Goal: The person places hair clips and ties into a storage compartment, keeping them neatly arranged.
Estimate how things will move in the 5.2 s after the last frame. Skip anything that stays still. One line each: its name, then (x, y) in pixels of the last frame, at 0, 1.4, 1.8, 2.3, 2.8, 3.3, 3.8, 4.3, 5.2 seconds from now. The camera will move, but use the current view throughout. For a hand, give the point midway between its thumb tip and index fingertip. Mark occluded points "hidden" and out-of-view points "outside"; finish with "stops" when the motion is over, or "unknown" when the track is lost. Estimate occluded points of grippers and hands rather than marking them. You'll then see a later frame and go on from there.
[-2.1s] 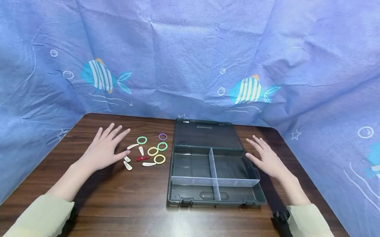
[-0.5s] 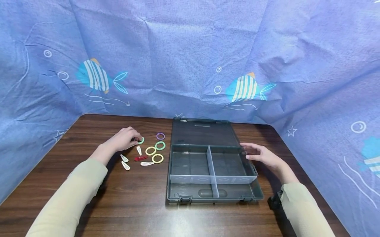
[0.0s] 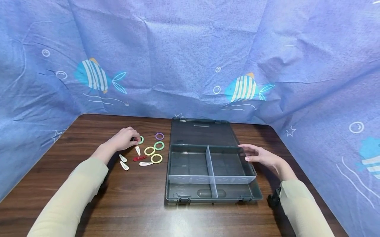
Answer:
green hair tie: (140, 140) (154, 138) (165, 137) (184, 144) (196, 158) (201, 165) (204, 173) stops
left hand: (136, 144) (152, 142) (163, 141) (182, 149) (194, 161) (198, 169) (201, 177) (200, 178) (186, 167)

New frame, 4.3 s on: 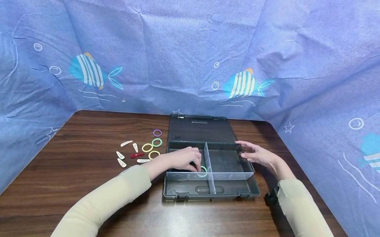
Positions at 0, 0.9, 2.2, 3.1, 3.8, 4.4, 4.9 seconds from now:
yellow hair tie: (154, 155) (154, 155) (154, 155) (154, 155) (155, 153) (161, 147) (173, 149)
left hand: (198, 175) (184, 164) (159, 154) (157, 155) (159, 152) (164, 146) (175, 147)

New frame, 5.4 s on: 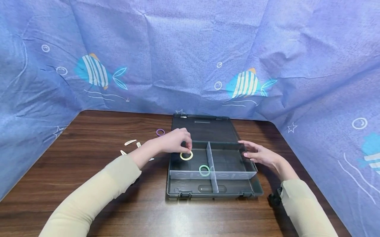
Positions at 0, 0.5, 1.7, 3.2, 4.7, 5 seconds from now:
yellow hair tie: (186, 155) (191, 165) (192, 172) stops
left hand: (189, 154) (194, 164) (193, 168) (160, 148) (150, 146) (150, 147)

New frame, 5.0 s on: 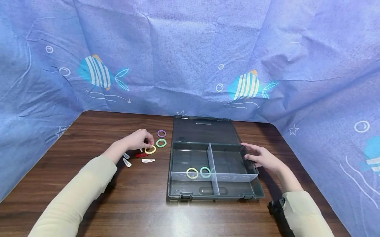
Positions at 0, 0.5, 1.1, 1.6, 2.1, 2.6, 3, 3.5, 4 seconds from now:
yellow hair tie: (151, 149) (151, 149) (152, 147) (159, 145) (170, 150) (179, 156) (182, 163) (180, 171) (180, 173)
left hand: (151, 148) (152, 147) (154, 145) (161, 143) (172, 148) (182, 154) (187, 163) (186, 172) (185, 173)

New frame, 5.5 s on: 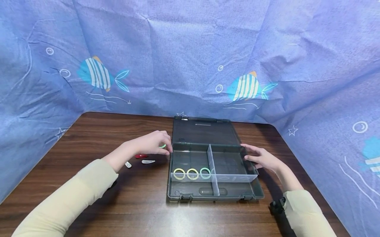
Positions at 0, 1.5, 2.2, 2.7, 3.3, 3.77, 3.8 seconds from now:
green hair tie: (162, 145) (162, 144) (162, 144) (162, 145) (166, 144) (170, 144) (171, 144)
left hand: (169, 155) (157, 149) (158, 149) (159, 149) (161, 149) (165, 148) (166, 148)

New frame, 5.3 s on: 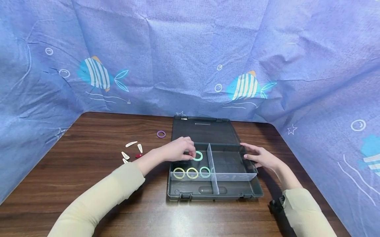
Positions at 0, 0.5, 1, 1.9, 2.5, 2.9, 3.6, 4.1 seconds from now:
green hair tie: (197, 156) (201, 158) (203, 162) stops
left hand: (193, 159) (196, 162) (199, 165) (198, 163) (193, 156) (187, 150) (174, 137) (167, 133)

